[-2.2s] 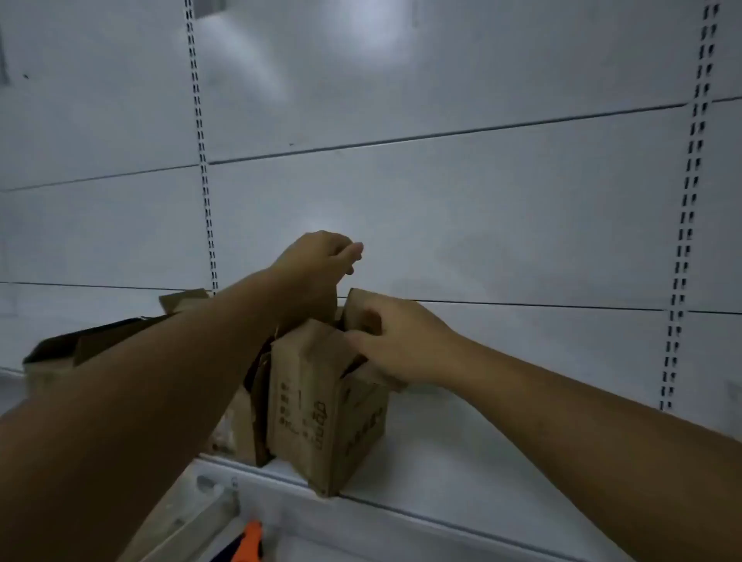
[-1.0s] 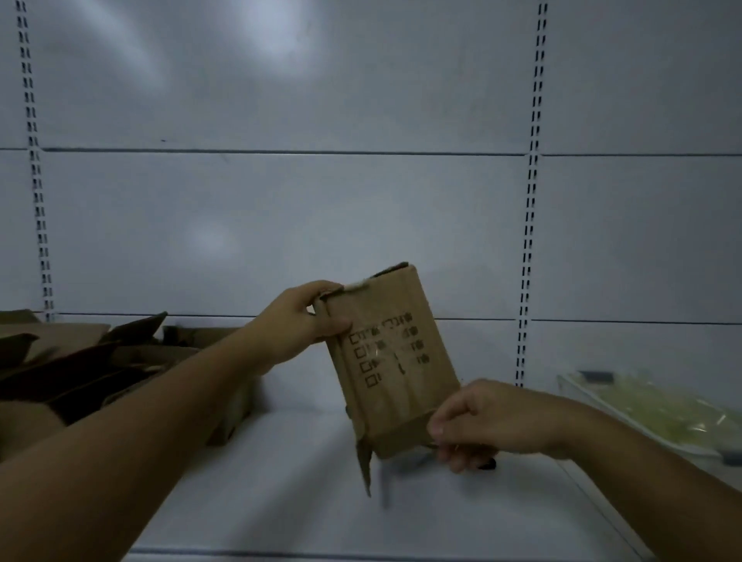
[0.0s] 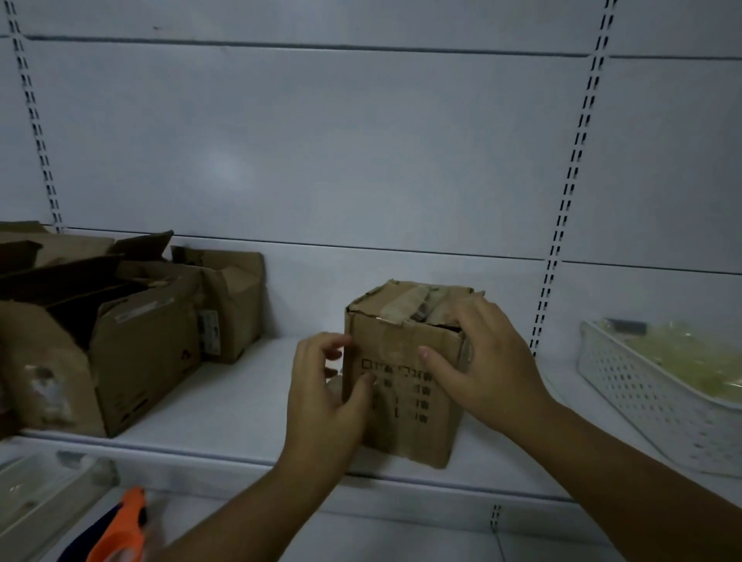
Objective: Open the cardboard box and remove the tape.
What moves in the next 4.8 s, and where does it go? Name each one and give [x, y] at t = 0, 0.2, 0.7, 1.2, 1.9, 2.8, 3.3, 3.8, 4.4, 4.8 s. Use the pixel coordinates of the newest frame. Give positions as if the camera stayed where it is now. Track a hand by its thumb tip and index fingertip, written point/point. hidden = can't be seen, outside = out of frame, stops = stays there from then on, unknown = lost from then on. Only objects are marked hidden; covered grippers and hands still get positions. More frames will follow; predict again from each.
small cardboard box with Chinese print: [406, 371] [405, 370] [412, 366] [402, 381] [394, 386] [400, 391] [389, 374] [407, 399] [381, 375] [363, 346]
strip of clear tape: [406, 306] [402, 305] [398, 309] [382, 310] [365, 295] [395, 288] [491, 250] [491, 283] [567, 267] [608, 258]
left hand: [371, 372]/[361, 340] [393, 385]/[371, 339] [379, 374]/[372, 363] [365, 296]/[381, 295] [348, 275]/[358, 288] [379, 329]/[381, 309] [338, 263]/[337, 299] [490, 322]/[482, 304] [453, 342]/[450, 330] [564, 265]/[576, 268]
right hand: [423, 345]/[437, 332] [416, 342]/[437, 335] [406, 358]/[431, 329] [376, 330]/[382, 273] [367, 301]/[358, 299] [404, 264]/[398, 291] [524, 217]/[504, 231] [504, 232]/[500, 224] [584, 233]/[574, 245] [674, 215]/[663, 219]

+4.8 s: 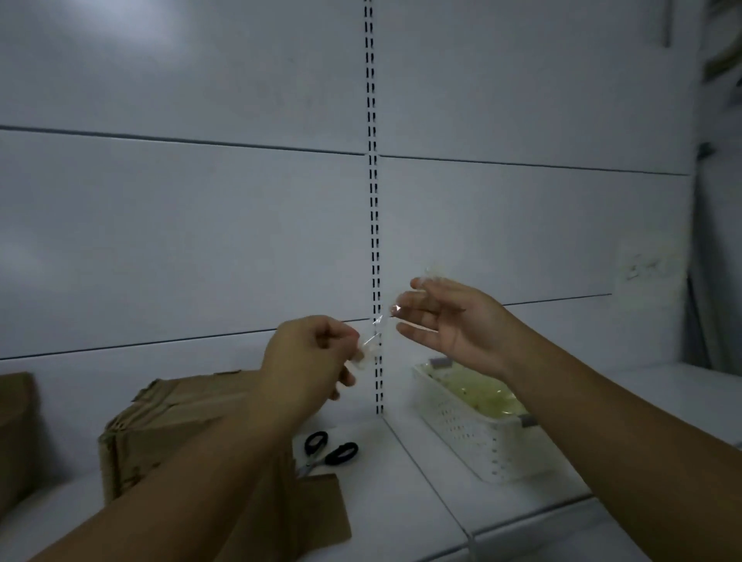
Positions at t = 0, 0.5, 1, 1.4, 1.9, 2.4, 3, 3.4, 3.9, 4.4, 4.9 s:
small cardboard box with Chinese print: [203, 463] [203, 463] [203, 463] [203, 463] [203, 463] [231, 476] [249, 470] [236, 392] [258, 476] [219, 512] [207, 561]
strip of clear tape: [383, 324] [505, 330] [500, 380] [487, 366] hidden hidden hidden hidden hidden hidden hidden
left hand: [352, 336]/[361, 337] [466, 336]/[469, 333] [487, 381]/[474, 373] [487, 385]/[472, 354] [422, 338]/[420, 317] [231, 410]/[235, 425] [106, 524]/[113, 510] outside/[169, 454] [200, 553]/[233, 507] outside [118, 529]/[118, 512]
right hand: [416, 284]/[412, 288] [547, 314]/[561, 304] [520, 398]/[511, 394] [505, 366]/[495, 349] [458, 349]/[466, 332] [264, 393]/[231, 380] [245, 383]/[249, 367] [160, 321]/[165, 316] [179, 417]/[180, 403] outside outside

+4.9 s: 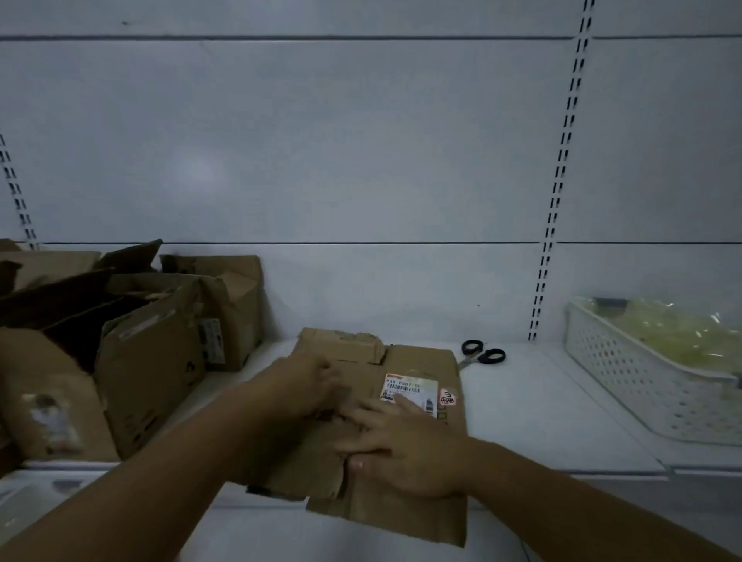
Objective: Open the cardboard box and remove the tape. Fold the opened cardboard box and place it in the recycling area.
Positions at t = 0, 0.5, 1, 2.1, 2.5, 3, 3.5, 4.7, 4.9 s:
small cardboard box with Chinese print: [365, 423] [369, 425] [377, 394] outside outside outside outside outside outside
left hand: [339, 377]/[331, 367] [317, 386]/[287, 369] [302, 347]/[311, 346] outside outside outside outside outside outside
right hand: [349, 451]/[325, 434] [386, 419]/[442, 384] [434, 397]/[450, 372] outside unknown

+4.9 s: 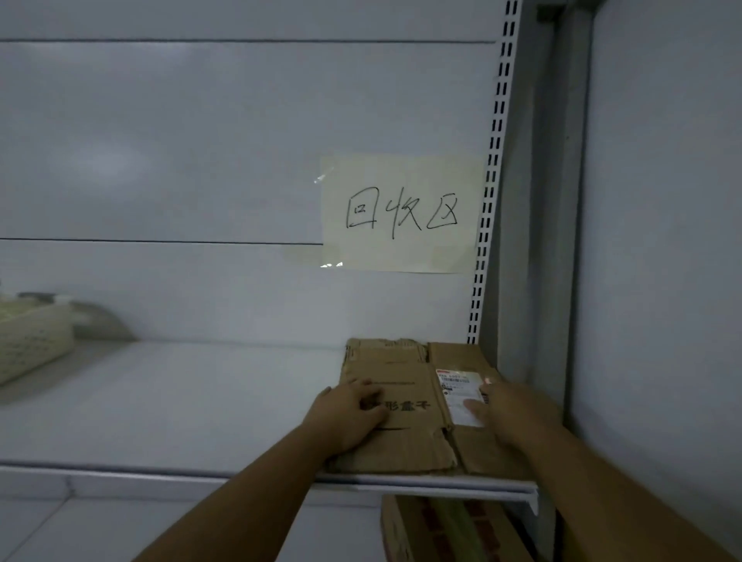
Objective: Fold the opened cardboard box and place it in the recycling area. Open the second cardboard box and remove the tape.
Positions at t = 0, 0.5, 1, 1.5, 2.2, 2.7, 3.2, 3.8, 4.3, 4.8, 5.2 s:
small cardboard box with Chinese print: [423, 406] [356, 412] hidden hidden hidden hidden hidden hidden hidden hidden hidden
left hand: [387, 402]/[381, 381] outside/[3, 306] outside outside outside outside outside outside outside outside outside
right hand: [465, 398]/[479, 387] [94, 437]/[112, 384] outside outside outside outside outside outside outside outside outside

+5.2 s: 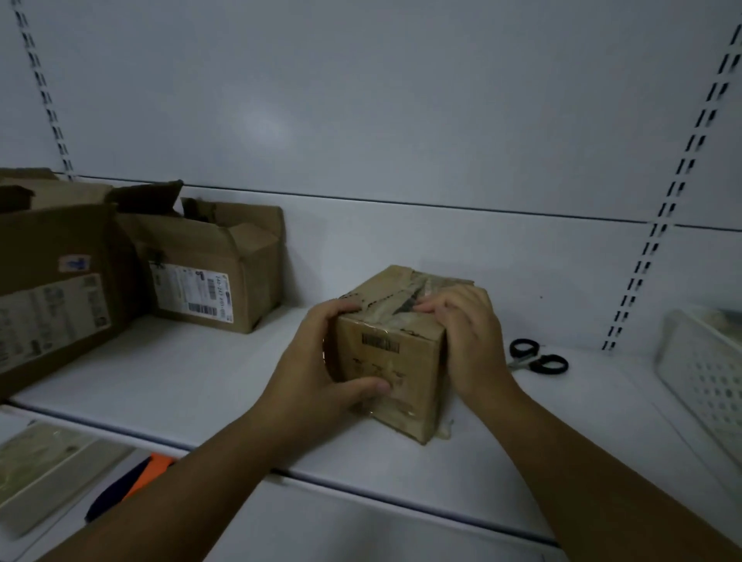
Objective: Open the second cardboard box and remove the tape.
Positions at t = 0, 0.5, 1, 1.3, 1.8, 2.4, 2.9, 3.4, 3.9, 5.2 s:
strip of clear tape: [397, 301] [390, 306] [380, 297] [399, 282] [384, 288] [380, 291] [381, 294] [375, 299] [363, 328] [338, 318]
left hand: [393, 388]/[367, 307] [391, 377]/[369, 310] [359, 332]/[356, 293] [398, 388]/[360, 269] [387, 353]/[341, 259] [379, 340]/[334, 260] [381, 347]/[357, 325] [362, 336]/[362, 341] [346, 353]/[347, 357] [326, 344]/[335, 336]
right hand: [443, 302]/[413, 313] [440, 304]/[412, 305] [411, 323]/[402, 304] [431, 295]/[416, 286] [411, 302]/[398, 290] [406, 307]/[391, 298] [405, 309]/[391, 304] [398, 311]/[388, 306] [386, 329]/[383, 314] [332, 328]/[348, 315]

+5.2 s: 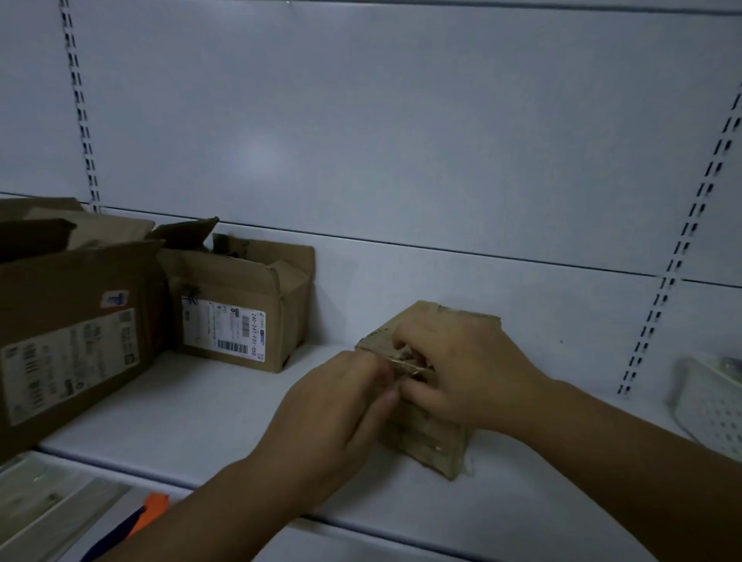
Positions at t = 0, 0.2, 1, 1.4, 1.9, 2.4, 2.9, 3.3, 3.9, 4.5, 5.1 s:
cardboard box with picture sticker: [429, 388] [429, 392] [415, 383] [431, 375] [405, 397] [395, 386] [389, 380] [400, 385] [409, 386] [412, 343] [412, 343]
strip of clear tape: [403, 365] [394, 369] [433, 323] [447, 297] [477, 286] [476, 277] [519, 320] [564, 385] [603, 363] [681, 306] outside
left hand: [401, 391]/[402, 383] [373, 373]/[385, 358] [432, 427]/[400, 344] [481, 424]/[417, 320] [366, 429]/[368, 330] [441, 311]/[431, 289] [420, 334]/[439, 314] [423, 342]/[450, 324] [430, 342]/[451, 342] [638, 324]/[667, 320] outside
right hand: [397, 374]/[407, 360] [380, 377]/[400, 367] [431, 308]/[442, 315] [444, 279]/[443, 292] [520, 220]/[489, 246] [536, 230]/[485, 258] [613, 263]/[583, 291] [547, 321]/[571, 362] [625, 319]/[624, 333] outside outside

